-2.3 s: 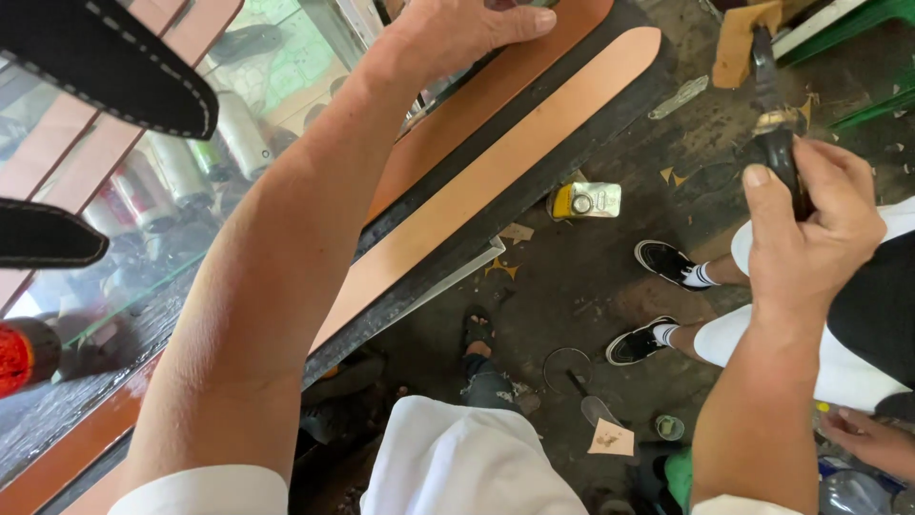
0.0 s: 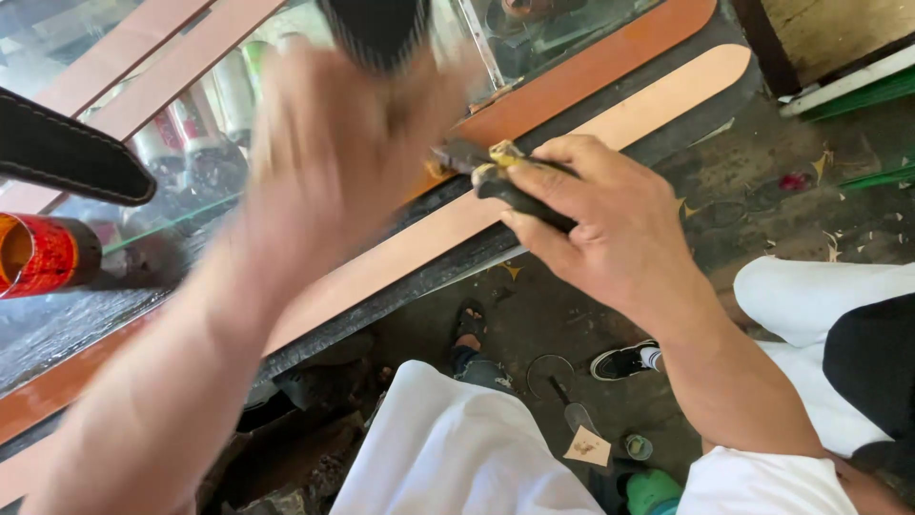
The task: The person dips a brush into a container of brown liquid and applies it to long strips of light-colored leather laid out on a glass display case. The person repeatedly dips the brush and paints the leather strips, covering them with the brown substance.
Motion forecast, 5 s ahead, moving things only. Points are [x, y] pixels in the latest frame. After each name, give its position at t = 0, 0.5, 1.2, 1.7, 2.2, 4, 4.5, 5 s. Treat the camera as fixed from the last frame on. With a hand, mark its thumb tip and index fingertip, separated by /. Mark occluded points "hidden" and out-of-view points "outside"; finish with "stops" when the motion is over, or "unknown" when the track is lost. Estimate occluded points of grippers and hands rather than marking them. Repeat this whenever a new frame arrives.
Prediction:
black-handled pliers gripping a sponge dauber: [489, 169] [718, 46] [477, 194] [703, 72] [724, 75] [107, 191] hidden hidden
right hand: [513, 204]/[513, 168] [732, 87]/[755, 48] [509, 230]/[518, 192] [709, 117]/[735, 77] [729, 131]/[744, 119] [212, 152]/[149, 182] unknown

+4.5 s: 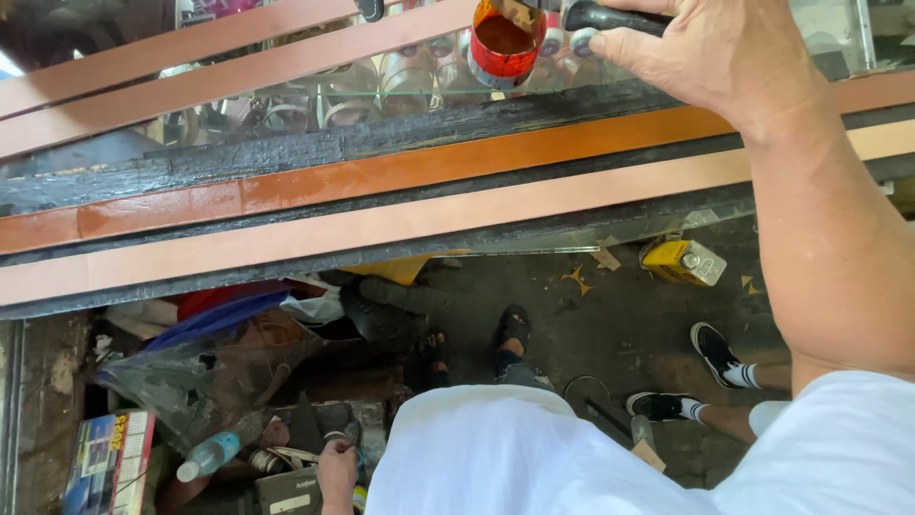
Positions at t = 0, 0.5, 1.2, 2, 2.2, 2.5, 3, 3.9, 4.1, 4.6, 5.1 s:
black-handled pliers gripping a sponge dauber: hidden hidden [110, 206] [68, 234] [130, 224] outside [47, 238] [429, 192] [524, 178] [750, 150] outside
left hand: [351, 447]/[353, 447] [353, 457]/[358, 451] [364, 468]/[366, 460] [368, 462]/[370, 454] [367, 459]/[370, 455] [361, 463]/[365, 457] [361, 464]/[365, 458] [357, 435]/[362, 433] [368, 425]/[371, 424] [415, 404]/[416, 403] [446, 398]/[445, 400]

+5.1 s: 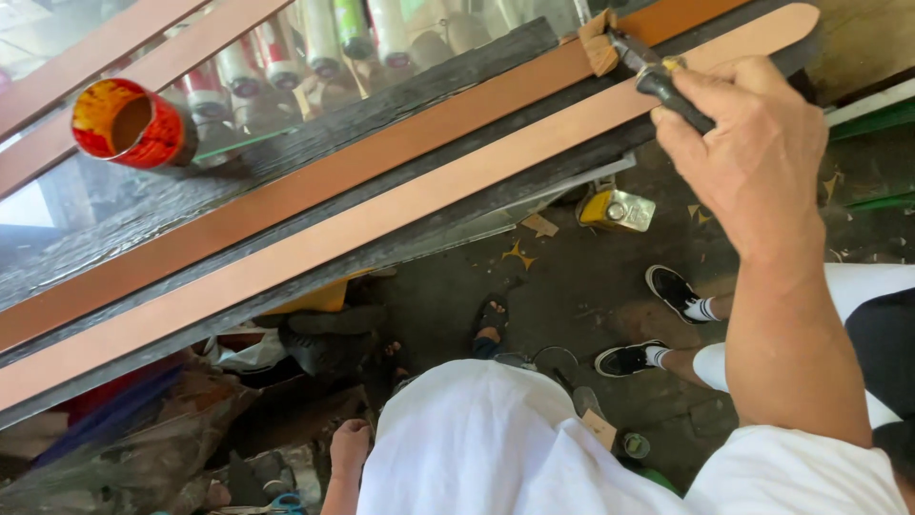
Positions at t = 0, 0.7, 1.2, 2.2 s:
black-handled pliers gripping a sponge dauber: [648, 73] outside [580, 115] outside
left hand: [365, 426]/[369, 425] [368, 427]/[371, 428] [345, 435]/[352, 436] [302, 494]/[315, 489]
right hand: [666, 111]/[674, 75] [858, 19]/outside [614, 158]/[616, 121] outside

